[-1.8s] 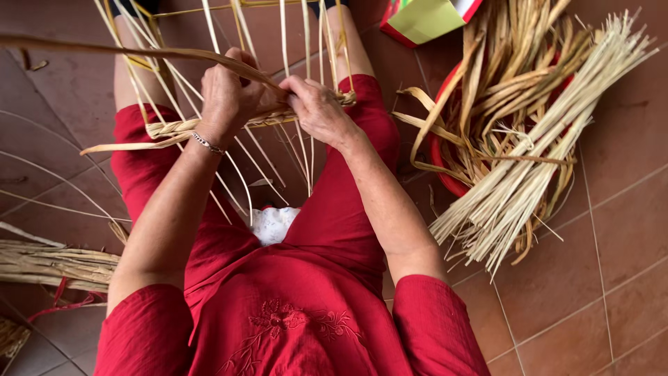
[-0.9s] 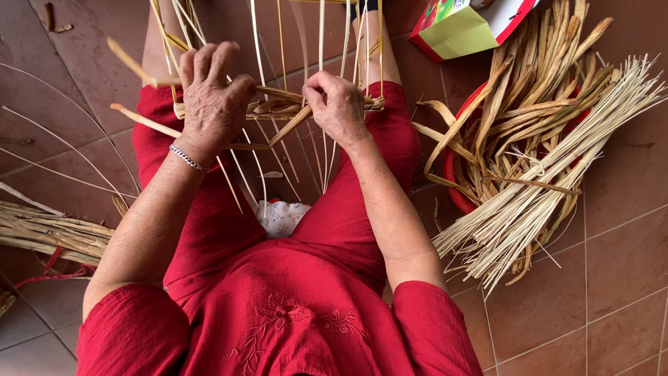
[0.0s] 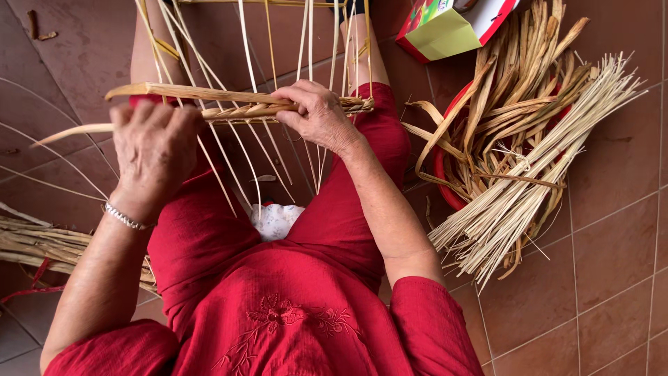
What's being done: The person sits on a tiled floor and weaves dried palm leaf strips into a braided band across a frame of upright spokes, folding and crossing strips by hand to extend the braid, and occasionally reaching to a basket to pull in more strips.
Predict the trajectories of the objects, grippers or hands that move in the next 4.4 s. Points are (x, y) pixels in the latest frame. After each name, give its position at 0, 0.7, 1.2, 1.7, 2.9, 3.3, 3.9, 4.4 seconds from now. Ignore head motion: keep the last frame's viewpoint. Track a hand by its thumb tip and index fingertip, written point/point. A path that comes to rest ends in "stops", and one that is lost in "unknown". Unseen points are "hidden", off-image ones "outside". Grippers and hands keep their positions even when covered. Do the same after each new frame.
yellow wire basket frame with spokes and braided band: (269, 84) (263, 77) (260, 81) (265, 85) (269, 124) (273, 126) (268, 131) (270, 125)
left hand: (199, 123)/(199, 115) (270, 67)/(267, 44) (244, 80)/(246, 78) (196, 96)/(206, 102) (140, 133)/(157, 123) (159, 136)/(153, 120) (219, 191)/(214, 169) (191, 171)/(199, 166)
right hand: (283, 116)/(280, 102) (270, 79)/(277, 83) (352, 80)/(357, 68) (365, 80)/(365, 80) (350, 141)/(366, 127) (351, 133)/(378, 125) (294, 152)/(286, 138) (278, 141)/(268, 135)

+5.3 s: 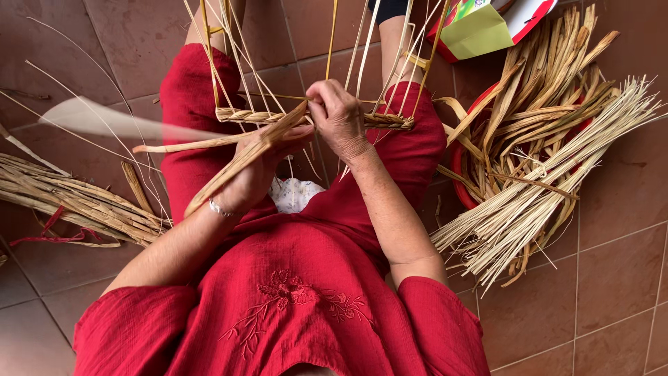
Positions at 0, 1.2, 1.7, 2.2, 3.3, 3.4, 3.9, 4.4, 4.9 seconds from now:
left hand: (273, 132)/(297, 122) (254, 135)/(253, 125) (284, 98)/(270, 100) (269, 117)/(278, 121) (229, 112)/(216, 114) (222, 112)/(210, 114) (229, 121)/(219, 120) (242, 136)/(226, 134) (181, 132)/(173, 131)
right hand: (313, 97)/(312, 96) (301, 101)/(293, 90) (304, 101)/(302, 97) (296, 101)/(292, 95) (417, 118)/(445, 101) (396, 120)/(416, 101) (378, 105)/(388, 93) (304, 100)/(312, 105) (293, 115)/(305, 103)

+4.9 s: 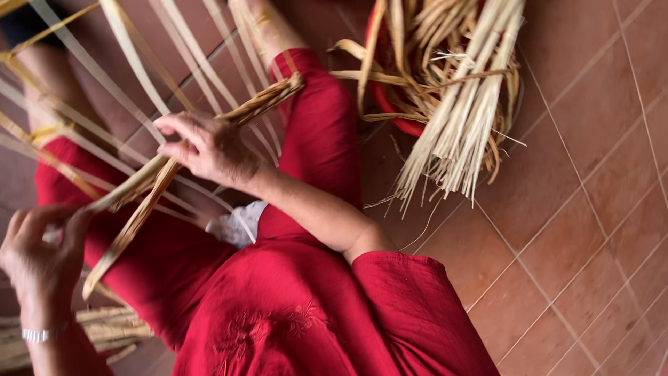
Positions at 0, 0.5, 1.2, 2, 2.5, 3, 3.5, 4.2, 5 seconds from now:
yellow wire basket frame with spokes and braided band: (172, 110) (180, 87) (179, 92) (179, 92) (179, 92) (179, 92) (166, 94) (171, 95) (162, 101)
long dried palm leaf strip: hidden hidden (381, 23) (218, 131) (196, 187) (118, 218) (26, 255) (46, 256) (27, 262)
left hand: (80, 217)/(70, 222) (156, 178)/(159, 179) (238, 175)/(244, 167) (55, 134)/(56, 159) (93, 115)/(88, 127) outside (138, 144)/(128, 143) (166, 161)/(157, 145) (131, 150)/(125, 152)
right hand: (165, 145)/(167, 127) (382, 57)/(390, 39) (365, 45)/(368, 48) (343, 133)/(353, 131) (398, 149)/(405, 137) (260, 112)/(253, 106) (177, 117)/(177, 115) (175, 111)/(168, 97) (164, 126)/(155, 124)

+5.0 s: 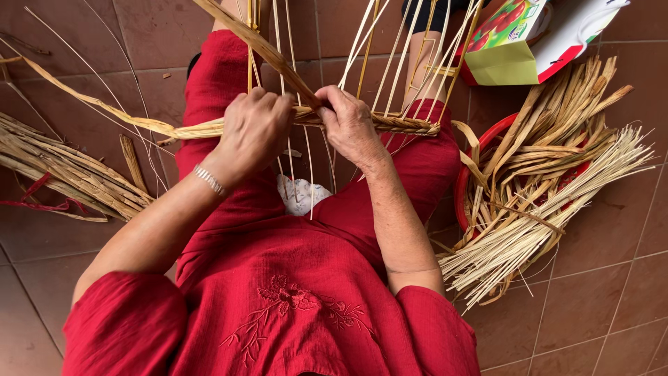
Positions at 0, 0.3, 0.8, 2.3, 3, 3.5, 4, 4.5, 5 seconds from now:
long dried palm leaf strip: (151, 125) (149, 124) (146, 126) (182, 40) (156, 95) (106, 118) (100, 128) (127, 132) (134, 117)
left hand: (291, 105)/(287, 104) (300, 84)/(295, 79) (286, 123)/(286, 89) (280, 98)/(273, 85) (276, 131)/(281, 107) (235, 81)/(219, 50) (226, 106)/(216, 83) (236, 128)/(233, 119) (271, 93)/(269, 88)
right hand: (320, 105)/(316, 98) (325, 103)/(317, 98) (307, 107)/(303, 102) (305, 100)/(304, 97) (291, 100)/(291, 102) (290, 98)/(296, 104) (291, 93)/(304, 80) (293, 112)/(281, 94) (296, 99)/(292, 93)

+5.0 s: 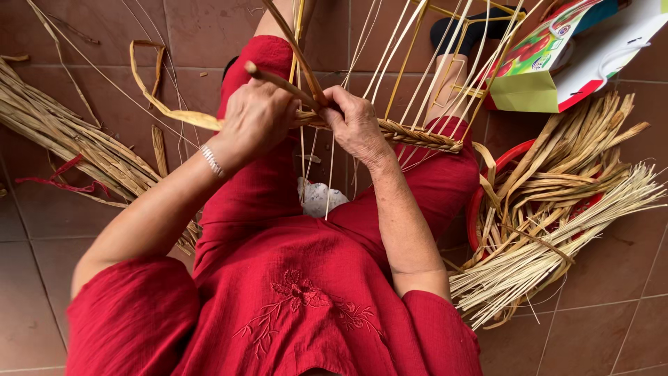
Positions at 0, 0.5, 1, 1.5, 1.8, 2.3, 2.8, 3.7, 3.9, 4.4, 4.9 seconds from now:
yellow wire basket frame with spokes and braided band: (384, 99) (385, 101) (385, 102) (387, 111) (385, 118) (387, 102) (392, 87) (391, 74) (387, 78) (386, 92) (376, 116)
long dried palm leaf strip: (167, 111) (178, 119) (179, 127) (185, 126) (194, 115) (261, 6) (236, 4) outside (294, 48) (133, 67) (198, 70)
left hand: (299, 99)/(298, 95) (298, 116)/(305, 119) (284, 111)/(277, 99) (269, 168)/(264, 142) (220, 141)/(206, 135) (280, 91)/(288, 77) (285, 74)/(282, 61) (244, 72)/(250, 77) (216, 64)/(219, 70) (82, 31)/(110, 47) (213, 91)/(205, 90)
right hand: (322, 107)/(318, 101) (315, 99)/(316, 95) (310, 100)/(316, 103) (310, 99)/(303, 92) (292, 126)/(293, 114) (308, 90)/(314, 78) (304, 96)/(304, 88) outside (400, 26)/(404, 5) (555, 114)/(558, 98) (465, 155)/(480, 141)

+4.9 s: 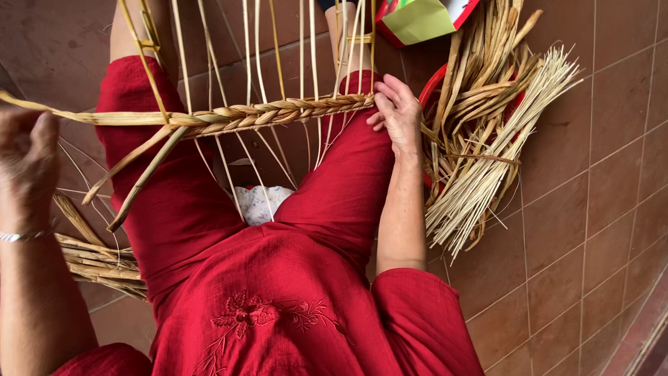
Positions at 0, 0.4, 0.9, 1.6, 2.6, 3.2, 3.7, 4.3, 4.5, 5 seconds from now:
yellow wire basket frame with spokes and braided band: (269, 89) (257, 91) (239, 89) (180, 70) (219, 76) stops
long dried palm leaf strip: (42, 109) (40, 126) hidden hidden hidden hidden hidden hidden hidden hidden
bundle of thin pale reeds: (501, 151) (501, 151) (501, 151) (481, 193) (462, 197) (471, 191) (468, 204) stops
single thin pale reed: hidden hidden hidden hidden hidden hidden (417, 256) (381, 196) (355, 182) (380, 157)
left hand: (73, 126)/(66, 127) (162, 120)/(145, 121) (123, 136)/(107, 136) (92, 108)/(80, 107) (269, 167)/(267, 164) (287, 178)/(289, 173) (312, 188)/(315, 184) (376, 188)/(379, 174) (369, 163)/(369, 158) (350, 115)/(351, 120)
right hand: (379, 96)/(390, 76) (354, 102)/(364, 82) (345, 112)/(357, 90) (469, 195)/(477, 194) (473, 215)/(477, 212) (429, 186)/(441, 185) (457, 254)/(465, 238) (355, 242)/(355, 243) (403, 224)/(408, 226) (385, 204)/(375, 182)

